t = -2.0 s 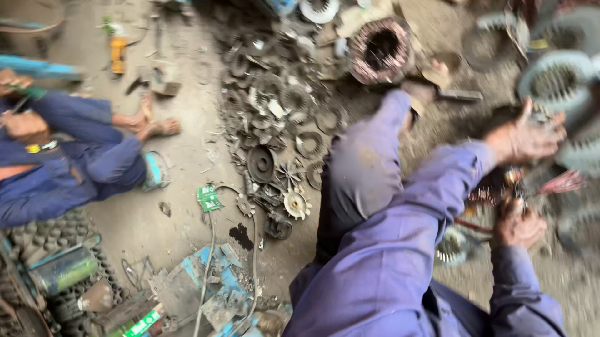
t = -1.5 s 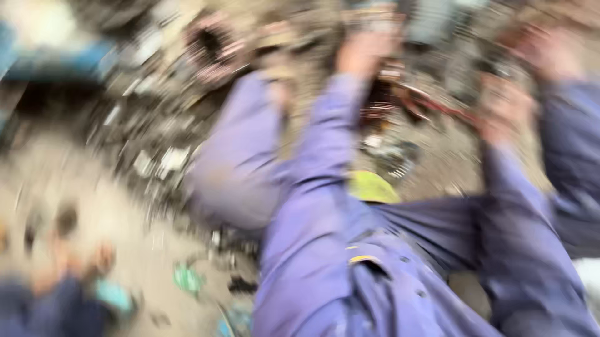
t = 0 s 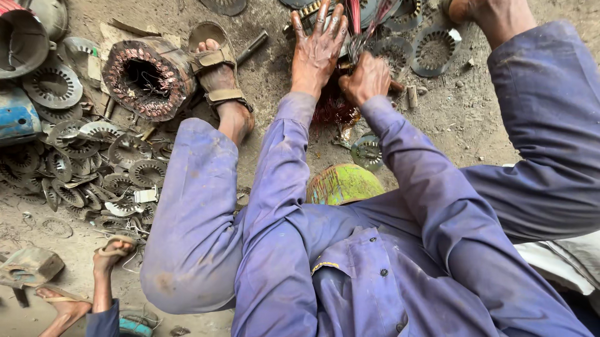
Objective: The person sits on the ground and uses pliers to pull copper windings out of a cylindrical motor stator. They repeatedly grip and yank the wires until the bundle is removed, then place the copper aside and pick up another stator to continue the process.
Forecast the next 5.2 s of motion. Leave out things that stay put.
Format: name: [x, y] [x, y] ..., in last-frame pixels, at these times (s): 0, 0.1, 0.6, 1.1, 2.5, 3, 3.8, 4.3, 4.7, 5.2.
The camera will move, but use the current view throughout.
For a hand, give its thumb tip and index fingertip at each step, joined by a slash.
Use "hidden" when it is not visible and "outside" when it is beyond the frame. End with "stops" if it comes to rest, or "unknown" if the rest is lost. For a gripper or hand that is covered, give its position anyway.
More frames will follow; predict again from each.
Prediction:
silver cylindrical motor stator: [316, 23] [316, 25] [318, 22] [319, 38] [321, 36] [318, 38] [320, 19] [325, 27] [322, 29] [318, 32]
dark and red copper winding bundle: [361, 30] [361, 30] [365, 28] [361, 50] [428, 93] [352, 41] [360, 14] [400, 1] [413, 27] outside
left hand: [320, 36]/[352, 6] [327, 37]/[352, 7] [318, 36]/[351, 3] [320, 44]/[350, 15] [327, 36]/[356, 11] [313, 64]/[329, 15] [326, 38]/[339, 4] [310, 43]/[335, 0] outside outside
right hand: [346, 73]/[361, 65] [343, 71]/[361, 65] [342, 64]/[357, 74] [342, 84]/[356, 82] [407, 113]/[407, 121] [337, 82]/[352, 57] [339, 60]/[355, 49] [387, 45]/[402, 48] [406, 47]/[408, 31] [357, 48]/outside

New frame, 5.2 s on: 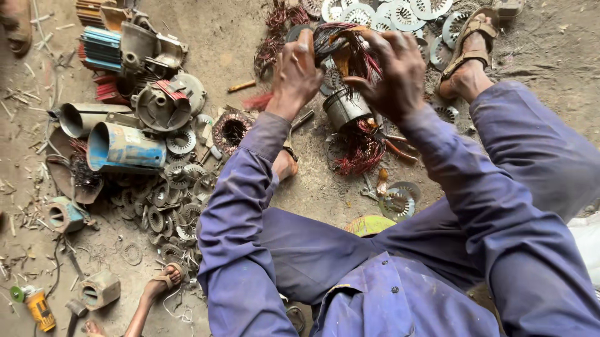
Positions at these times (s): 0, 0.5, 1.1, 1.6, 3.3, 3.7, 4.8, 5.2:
dark and red copper winding bundle: [339, 45] [292, 47] [215, 45] [224, 45] [226, 52] [229, 62] stops
bunch of lead wires with colored ends: hidden hidden [290, 75] [290, 75] [290, 75] [258, 70] [248, 75] [151, 61]
left hand: [312, 58]/[305, 37] [269, 45]/[256, 51] [219, 58]/[186, 45] [231, 57]/[220, 57] [243, 41]/[225, 28] [246, 74]/[250, 67] [234, 75]/[233, 76] [157, 69]/[157, 70]
right hand: [344, 76]/[367, 38] [427, 17]/[423, 29] [369, 49]/[357, 41] [290, 37]/[282, 18] [301, 55]/[299, 50] [284, 62]/[284, 61] [296, 81]/[307, 83] [303, 65]/[309, 62]

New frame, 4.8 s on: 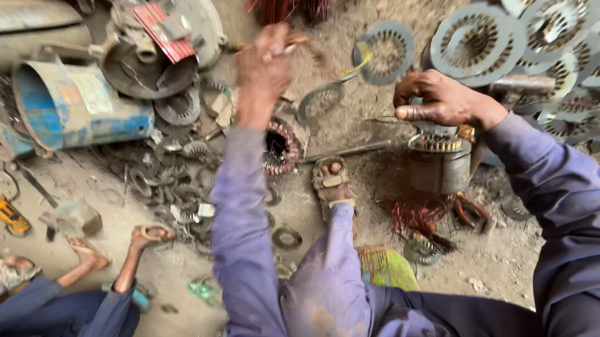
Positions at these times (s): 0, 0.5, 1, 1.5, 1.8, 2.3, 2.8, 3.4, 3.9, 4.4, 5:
red copper winding bundle: [415, 215] [415, 215] [415, 215] [415, 215] [415, 215] [415, 215] [415, 215] [415, 215] [415, 215] [415, 215] [430, 211]
bunch of lead wires with colored ends: [309, 49] [142, 75] [267, 35] [251, 58] [305, 59] [254, 69] [290, 83] [413, 75] [466, 117] [495, 72] [495, 72]
left hand: [285, 44]/[282, 43] [151, 72]/[150, 69] [276, 75]/[272, 75] [265, 84]/[264, 73] [297, 81]/[289, 78] [264, 88]/[262, 86] [288, 115]/[287, 102] [404, 123]/[396, 105] [440, 168]/[441, 146] [432, 181]/[426, 171] [468, 197]/[501, 166]
right hand: [394, 117]/[402, 108] [409, 71]/[420, 64] unknown

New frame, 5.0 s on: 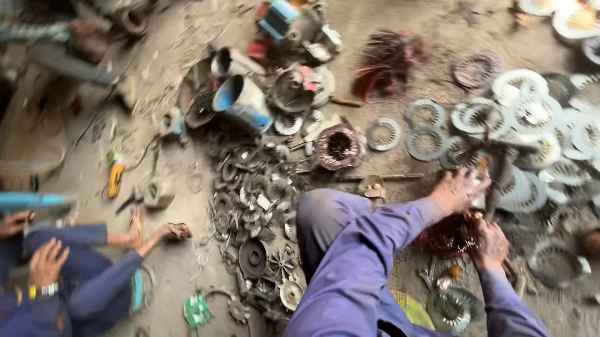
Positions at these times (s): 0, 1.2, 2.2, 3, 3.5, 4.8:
silver cylindrical motor stator: [464, 190] [462, 186] [463, 190] [477, 171] [470, 174] [464, 192]
red copper winding bundle: [452, 234] [446, 237] [453, 238] [473, 213] [462, 222] [444, 239]
left hand: [480, 205]/[501, 176] [489, 209]/[496, 175] [490, 201]/[492, 163] [511, 170]/[490, 134] [497, 182]/[481, 146] [478, 180]/[479, 156]
right hand: [477, 219]/[475, 211] [465, 220]/[466, 222] [469, 215]/[470, 219] [490, 182]/[493, 191] [493, 198]/[480, 202] [471, 220]/[466, 225]

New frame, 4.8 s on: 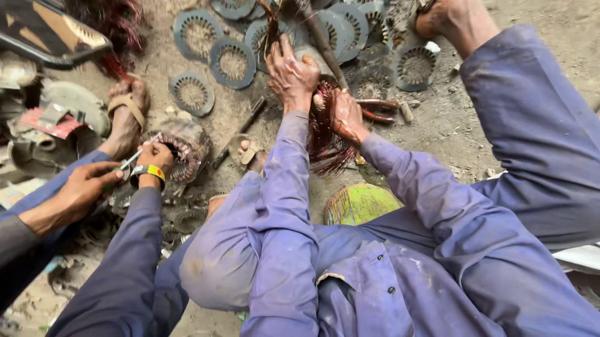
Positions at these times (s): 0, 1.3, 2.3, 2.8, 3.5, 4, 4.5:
silver cylindrical motor stator: [306, 69] [318, 72] [320, 72] [315, 71] [303, 56] [311, 68] [317, 69]
red copper winding bundle: [328, 131] [337, 138] [337, 134] [335, 126] [341, 119] [328, 122] [332, 125]
left hand: [302, 53]/[279, 27] [309, 59]/[290, 32] [307, 60]/[290, 34] [308, 63]/[291, 38] [321, 41]/[291, 24] [324, 64]/[322, 30] [310, 66]/[324, 34]
right hand: [333, 91]/[333, 99] [332, 107]/[339, 112] [375, 126]/[369, 133] [348, 83]/[337, 89] [339, 87]/[345, 89] [330, 99]/[334, 90] [345, 93]/[335, 103]

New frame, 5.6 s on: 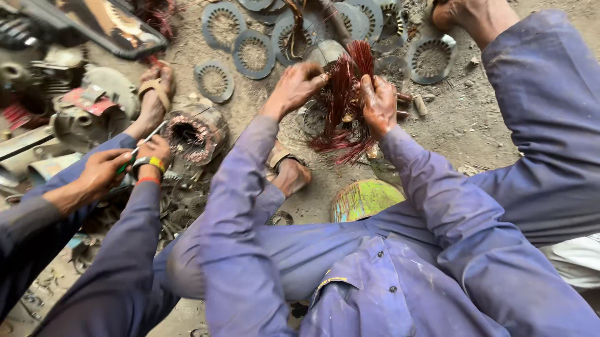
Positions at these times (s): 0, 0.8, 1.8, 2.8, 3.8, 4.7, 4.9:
silver cylindrical motor stator: [326, 62] [329, 78] [329, 78] hidden hidden hidden hidden
red copper winding bundle: [345, 103] [363, 94] [363, 92] [354, 67] [350, 47] [352, 88] [353, 78]
left hand: [326, 81]/[322, 73] [347, 104]/[341, 94] [340, 101]/[343, 105] [348, 90]/[321, 69] [366, 69]/[354, 58] [358, 103]/[338, 82] [365, 110]/[355, 86]
right hand: [364, 77]/[359, 92] [382, 62]/[374, 77] [385, 58]/[379, 72] [395, 21]/[393, 17] [380, 65]/[374, 51] [377, 101]/[365, 91] [371, 95]/[366, 96]

